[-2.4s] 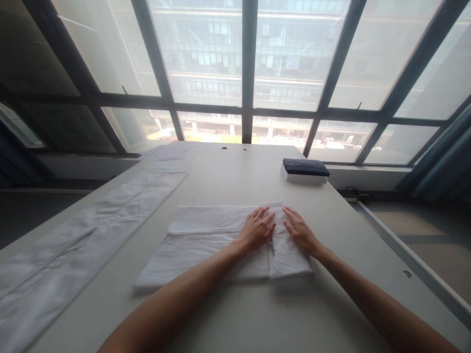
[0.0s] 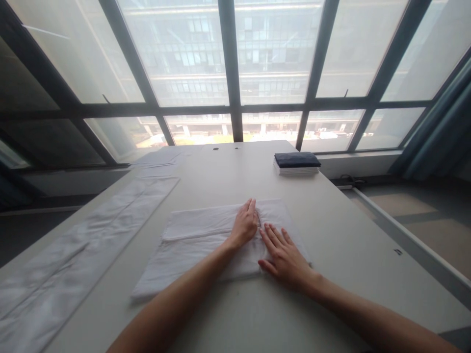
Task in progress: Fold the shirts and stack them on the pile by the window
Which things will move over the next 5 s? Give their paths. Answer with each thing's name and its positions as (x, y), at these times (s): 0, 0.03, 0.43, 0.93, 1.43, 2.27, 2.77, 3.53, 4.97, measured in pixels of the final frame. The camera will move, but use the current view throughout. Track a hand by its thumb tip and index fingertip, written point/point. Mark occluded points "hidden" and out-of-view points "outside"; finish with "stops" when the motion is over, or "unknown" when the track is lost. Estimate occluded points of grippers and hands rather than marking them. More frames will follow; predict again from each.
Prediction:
white shirt: (224, 243) (224, 243) (224, 243) (224, 243) (224, 243) (224, 243) (225, 242) (226, 239) (246, 240)
left hand: (254, 212)/(256, 200) (253, 211)/(255, 199) (266, 220)/(267, 209) (265, 220)/(265, 207) (261, 218)/(258, 207) (176, 229)/(175, 221) unknown
right hand: (260, 262)/(260, 231) (259, 262)/(260, 231) (281, 225)/(272, 216) (276, 209)/(278, 200) (266, 220)/(265, 210) stops

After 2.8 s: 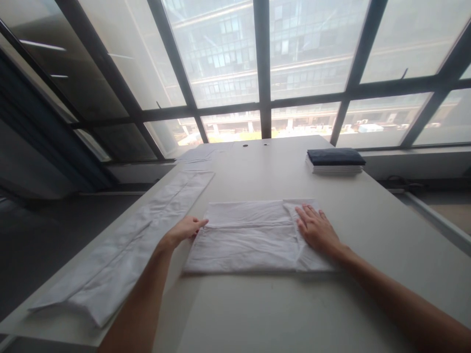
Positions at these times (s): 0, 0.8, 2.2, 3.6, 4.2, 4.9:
white shirt: (259, 234) (261, 232) (281, 235) (287, 233) stops

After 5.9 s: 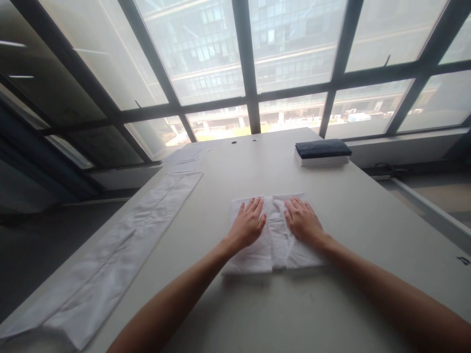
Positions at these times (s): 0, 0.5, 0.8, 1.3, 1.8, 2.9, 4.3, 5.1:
white shirt: (276, 231) (276, 231) (276, 231) (275, 232) (270, 233) (246, 235) (244, 235) (268, 237)
left hand: (265, 216)/(264, 201) (268, 209)/(266, 199) (272, 220)/(266, 206) (285, 228)/(289, 213) (267, 216)/(269, 212) (239, 214)/(237, 206) (240, 210)/(243, 201) (270, 215)/(277, 205)
right hand: (286, 212)/(285, 203) (286, 212)/(285, 202) (308, 199)/(303, 194) (315, 217)/(313, 216) (293, 208)/(290, 196) (261, 203)/(259, 195) (224, 266)/(222, 240) (262, 227)/(271, 209)

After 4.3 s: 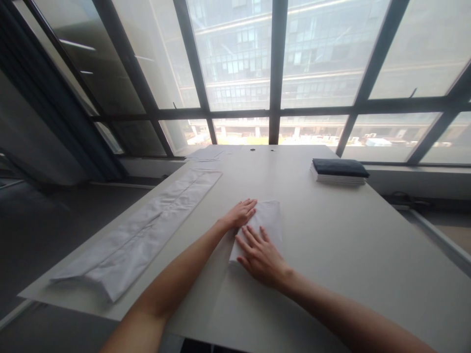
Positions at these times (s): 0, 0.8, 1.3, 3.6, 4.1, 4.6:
white shirt: (259, 231) (280, 238) (281, 238) (340, 157) (339, 161) (340, 163)
left hand: (255, 210)/(258, 202) (283, 219)/(290, 211) (275, 202)/(274, 195) (320, 156)/(316, 156) (334, 158)/(330, 154) (278, 194)/(278, 190)
right hand: (239, 255)/(238, 233) (275, 229)/(285, 213) (287, 280)/(286, 255) (364, 160)/(365, 160) (341, 158)/(342, 155) (303, 188)/(301, 183)

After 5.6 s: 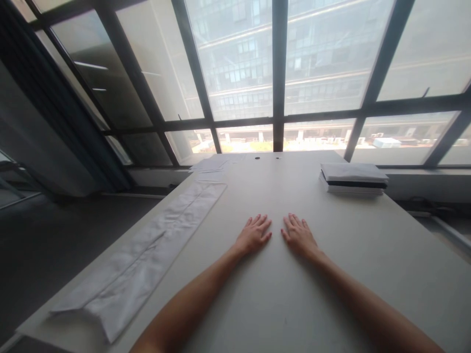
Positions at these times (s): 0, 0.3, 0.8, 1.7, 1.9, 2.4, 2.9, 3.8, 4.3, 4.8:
white shirt: (161, 235) (161, 235) (164, 237) (262, 234) (277, 226) (277, 232) stops
left hand: (271, 234)/(272, 221) (262, 230)/(266, 219) (170, 232)/(173, 222) (268, 233)/(268, 218) (282, 218)/(277, 207) (285, 226)/(272, 215) (274, 227)/(272, 217) stops
right hand: (284, 230)/(285, 217) (284, 230)/(285, 218) (285, 231)/(286, 220) (296, 219)/(295, 209) (295, 221)/(293, 212) (288, 224)/(292, 228) (293, 220)/(294, 227) (294, 221)/(292, 225) stops

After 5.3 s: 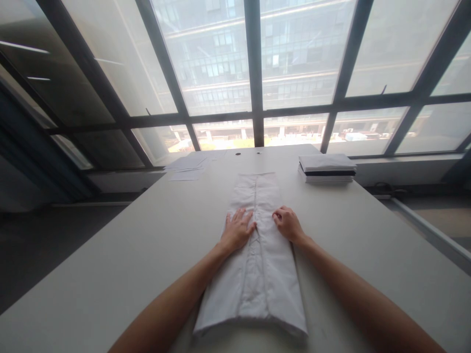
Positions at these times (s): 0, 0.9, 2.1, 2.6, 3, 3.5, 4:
white shirt: (256, 229) (256, 229) (257, 230) (257, 230) (260, 231) (265, 232) (266, 232)
right hand: (275, 215)/(273, 218) (275, 215)/(273, 218) (256, 228)/(261, 223) (270, 219)/(266, 208) (286, 207)/(280, 209) (311, 208)/(310, 212) (282, 216)/(283, 206)

